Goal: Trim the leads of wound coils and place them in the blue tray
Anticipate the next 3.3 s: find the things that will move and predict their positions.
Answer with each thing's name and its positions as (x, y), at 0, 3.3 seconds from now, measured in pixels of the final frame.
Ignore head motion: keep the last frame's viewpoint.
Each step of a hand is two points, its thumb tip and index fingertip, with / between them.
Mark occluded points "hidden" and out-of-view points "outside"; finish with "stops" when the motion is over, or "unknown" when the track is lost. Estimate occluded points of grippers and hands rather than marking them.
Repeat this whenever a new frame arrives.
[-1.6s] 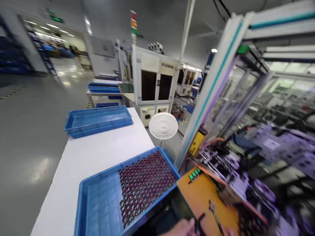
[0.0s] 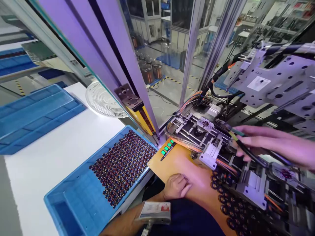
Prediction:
black-handled wire cutters: (236, 139) outside
right hand: (243, 140)/(228, 135) outside/(304, 186)

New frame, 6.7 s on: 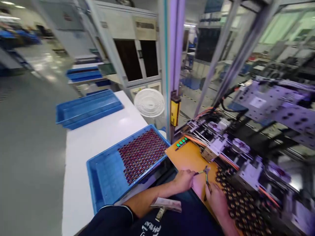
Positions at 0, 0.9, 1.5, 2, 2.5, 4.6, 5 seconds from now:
copper-wound coil: (213, 125) (215, 127) (216, 128) (201, 142) (185, 158) stops
copper-wound coil: (240, 144) (242, 144) (239, 143) (215, 153) (194, 161) (189, 156) (189, 156)
right hand: (206, 184)/(207, 186) (241, 148)/(242, 143) (238, 148)/(237, 149) unknown

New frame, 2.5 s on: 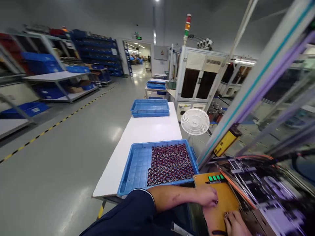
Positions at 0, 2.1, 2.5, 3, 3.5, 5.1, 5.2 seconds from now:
black-handled wire cutters: (220, 233) (220, 233) (220, 233) (220, 233) outside outside outside
copper-wound coil: (216, 201) (221, 206) (216, 203) stops
copper-wound coil: (227, 216) (222, 202) stops
black unwound stator core: hidden hidden hidden hidden hidden outside (302, 227)
left hand: (214, 209)/(213, 202) (221, 212)/(218, 209) (217, 209)/(215, 205) (223, 229)/(231, 207) outside/(244, 229) unknown
right hand: (227, 214)/(224, 217) outside (230, 224)/(228, 212) outside outside outside outside/(299, 234)

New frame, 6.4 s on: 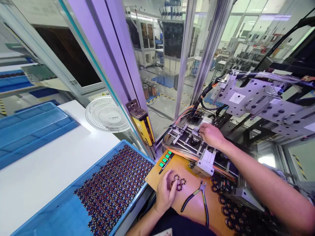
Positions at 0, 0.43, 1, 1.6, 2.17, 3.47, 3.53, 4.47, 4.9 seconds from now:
black unwound stator core: hidden hidden (234, 223) (215, 226) (210, 217) (226, 149) (226, 147) stops
left hand: (174, 181)/(170, 171) (174, 180)/(171, 171) (174, 181)/(170, 169) outside/(223, 223) (212, 226)/(217, 216) (177, 181)/(173, 171) (177, 181)/(173, 171) (177, 185)/(174, 175) (195, 209)/(199, 206)
right hand: (200, 132)/(200, 135) (207, 139)/(198, 135) (240, 228)/(239, 221) outside/(222, 235) (215, 227)/(211, 224) unknown

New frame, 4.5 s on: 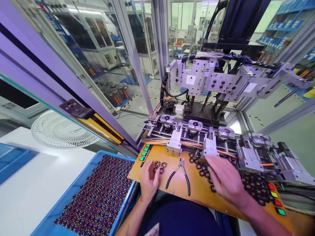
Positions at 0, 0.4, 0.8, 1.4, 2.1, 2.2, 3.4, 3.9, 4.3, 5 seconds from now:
black unwound stator core: hidden (191, 166) (186, 169) (176, 176) (206, 142) (219, 126) (226, 127) stops
black unwound stator core: hidden hidden hidden hidden hidden hidden (216, 179) (216, 179) (215, 179) (198, 180)
left hand: (158, 170)/(153, 163) (175, 182)/(177, 178) unknown
right hand: (210, 167)/(205, 158) (195, 169)/(190, 166) unknown

